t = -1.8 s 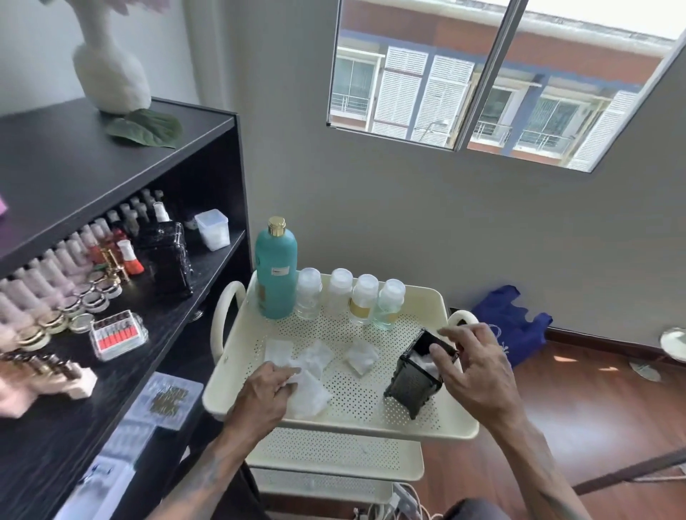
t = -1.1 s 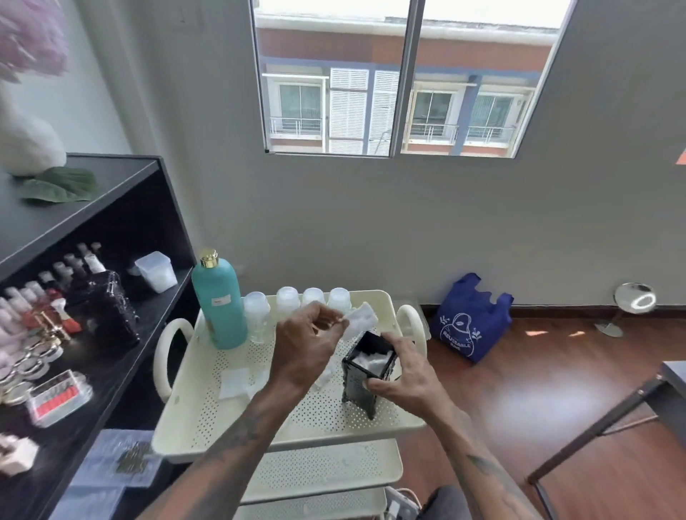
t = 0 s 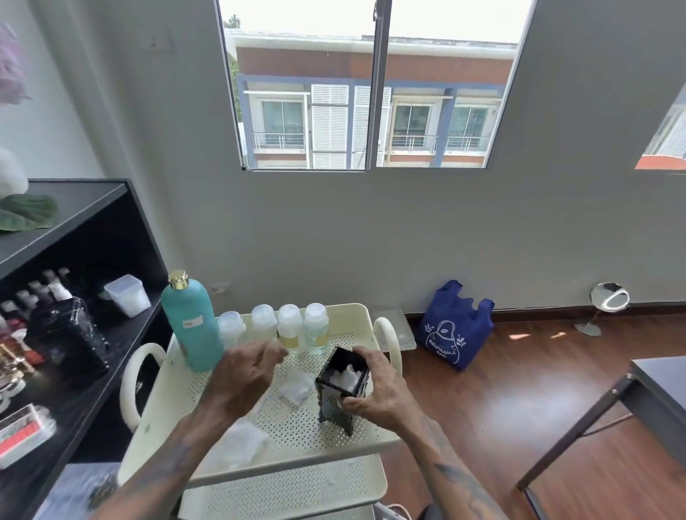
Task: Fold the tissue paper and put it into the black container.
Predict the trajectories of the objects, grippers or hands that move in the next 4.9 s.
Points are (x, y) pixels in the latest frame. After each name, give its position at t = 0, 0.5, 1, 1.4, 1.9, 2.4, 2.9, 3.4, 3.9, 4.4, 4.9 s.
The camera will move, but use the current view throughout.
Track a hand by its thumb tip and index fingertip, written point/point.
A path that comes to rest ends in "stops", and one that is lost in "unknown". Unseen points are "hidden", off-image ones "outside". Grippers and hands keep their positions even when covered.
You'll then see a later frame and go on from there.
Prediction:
black square container: (341, 390) (337, 392) (346, 386) (346, 386) (346, 386) (346, 386) (346, 386) (346, 386) (340, 398) (332, 410) (331, 408)
white tissue piece: (296, 389) (296, 389) (296, 389) (288, 390) (277, 359) (261, 390) (345, 307) (337, 383) (342, 386) hidden hidden
white tissue piece: (242, 441) (236, 447) (232, 442) (232, 439) (237, 442) (239, 441) (239, 440) (235, 441) (235, 401) (332, 376) (338, 400)
left hand: (276, 351)/(283, 361) (233, 442)/(232, 443) (223, 432)/(221, 432) (223, 432)/(221, 432) (225, 434)/(220, 434) (225, 435)/(222, 434) (227, 436)/(226, 437) (225, 437)/(223, 437) (228, 392)/(222, 390) (334, 370)/(338, 364) (331, 383)/(315, 408)
right hand: (340, 401)/(354, 344) (335, 405)/(353, 343) (274, 399)/(270, 380) (286, 388)/(284, 389) (273, 373)/(272, 374) (264, 382)/(265, 383) (356, 317)/(353, 315) (319, 387)/(337, 389) (347, 411)/(350, 352) (339, 425)/(344, 364) (332, 420)/(339, 361)

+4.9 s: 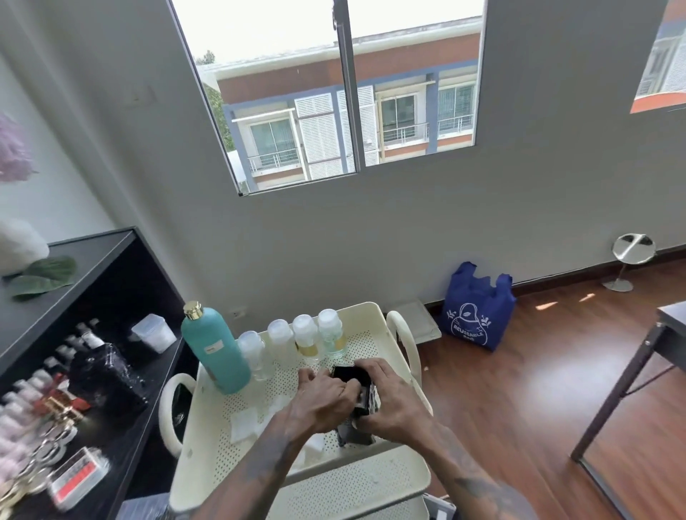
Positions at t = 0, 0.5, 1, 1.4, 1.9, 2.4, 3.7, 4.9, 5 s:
black square container: (355, 405) (348, 406) (333, 405) (333, 405) (333, 405) (333, 405) (333, 405) (346, 405) (343, 406)
white tissue piece: (315, 442) (315, 442) (315, 442) (306, 445) (288, 444) (341, 371) (343, 391) hidden hidden
white tissue piece: hidden (278, 444) (266, 436) (266, 441) (262, 443) (265, 441) (265, 440) (347, 393) (344, 394)
left hand: (351, 381)/(340, 408) (275, 416)/(281, 414) (280, 455)/(275, 448) (263, 448)/(261, 446) (248, 441)/(251, 437) (252, 442)/(256, 444) (255, 436)/(258, 450) (338, 395)/(337, 412) (337, 399)/(327, 424)
right hand: (357, 416)/(355, 359) (356, 422)/(352, 363) (279, 436)/(267, 407) (305, 436)/(301, 430) (285, 445)/(291, 448) (347, 384)/(355, 391) (350, 430)/(362, 347) (348, 426)/(351, 362) (347, 426)/(349, 361)

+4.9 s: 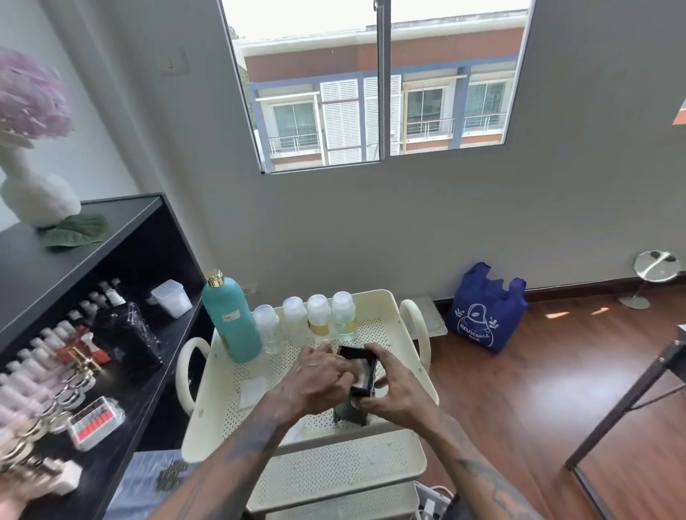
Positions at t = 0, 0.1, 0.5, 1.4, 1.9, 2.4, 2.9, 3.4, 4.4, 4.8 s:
white tissue piece: hidden hidden (279, 428) (254, 422) (242, 418) (247, 412) (243, 412) (251, 402) (347, 370) (351, 374)
white tissue piece: hidden hidden hidden hidden hidden hidden (271, 437) (271, 437) (258, 426) (258, 421)
left hand: (348, 373)/(346, 389) (348, 376)/(336, 400) (297, 350)/(308, 344) (247, 425)/(247, 424) (238, 411)/(239, 411) (232, 413)/(231, 417) (237, 407)/(240, 420) (246, 421)/(244, 423) (252, 420)/(251, 423) (252, 414)/(255, 416)
right hand: (355, 404)/(363, 344) (354, 403)/(361, 343) (353, 404)/(360, 344) (349, 407)/(362, 342) (285, 391)/(287, 346) (277, 409)/(281, 389) (280, 386)/(280, 386) (247, 396)/(251, 397) (324, 372)/(353, 386) (344, 407)/(369, 336)

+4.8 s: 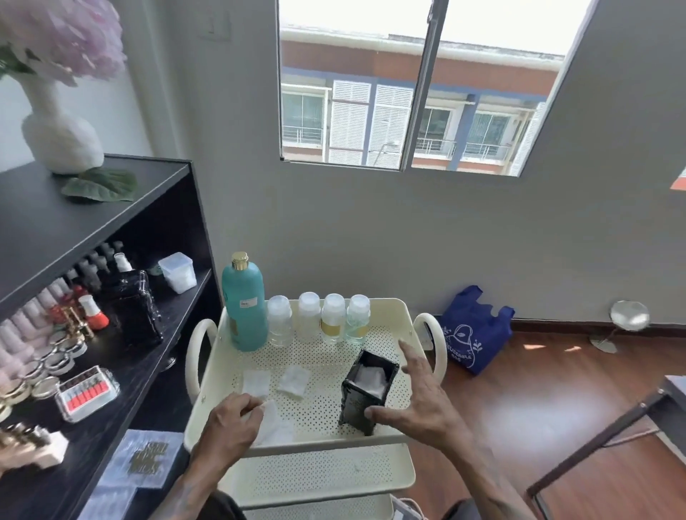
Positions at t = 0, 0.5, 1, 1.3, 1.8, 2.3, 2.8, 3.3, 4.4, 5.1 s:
black square container: (367, 392) (369, 394) (372, 393) (374, 391) (370, 380) (370, 365) (370, 365) (370, 365) (372, 387) (376, 386)
white tissue piece: (267, 416) (363, 354) (374, 374) (370, 381) (377, 363) (377, 363) (377, 363) (377, 363) hidden hidden
white tissue piece: (294, 381) (294, 381) (294, 381) (294, 381) (294, 381) (294, 381) (285, 391) (384, 323) (370, 370) hidden
white tissue piece: (280, 432) (280, 432) (280, 432) (280, 432) (280, 432) (280, 432) (252, 414) (258, 418) (347, 337) (377, 371)
left hand: (261, 407)/(264, 410) (349, 348)/(348, 346) (340, 381)/(367, 357) (337, 404)/(371, 379) (290, 389)/(292, 376) (261, 423)/(258, 421) (253, 409)/(258, 401) (256, 407)/(259, 403) (345, 331)/(346, 325) (383, 352)/(380, 387)
right hand: (368, 413)/(394, 345) (366, 413)/(391, 352) (370, 410)/(393, 350) (370, 410)/(390, 351) (368, 395)/(398, 340) (307, 360)/(301, 346) (287, 391)/(287, 393) (393, 333)/(392, 333) (365, 399)/(383, 349) (365, 396)/(380, 348)

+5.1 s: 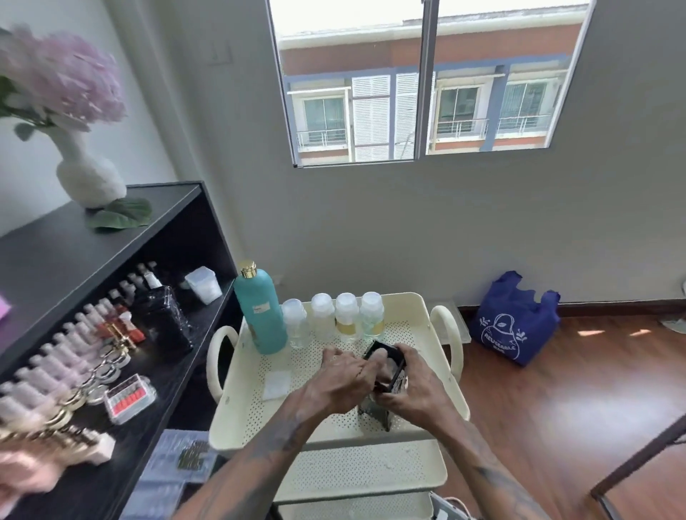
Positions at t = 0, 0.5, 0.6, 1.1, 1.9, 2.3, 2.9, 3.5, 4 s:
black square container: (382, 384) (375, 382) (374, 381) (377, 383) (383, 383) (381, 384) (391, 389) (400, 385) (401, 385)
white tissue piece: (277, 385) (278, 383) (279, 388) (351, 308) (390, 368) stops
left hand: (385, 349)/(390, 384) (281, 396)/(280, 385) (275, 396)/(279, 389) (349, 320)/(351, 317) (381, 365)/(378, 380) (359, 367)/(362, 362) (368, 354)/(371, 352) (290, 423)/(287, 400) (285, 434)/(286, 392)
right hand: (373, 394)/(389, 345) (372, 397)/(388, 347) (372, 397)/(389, 346) (374, 397)/(391, 346) (375, 396)/(388, 345) (373, 397)/(394, 345) (381, 395)/(416, 338) (402, 390)/(418, 337) (417, 392)/(425, 331)

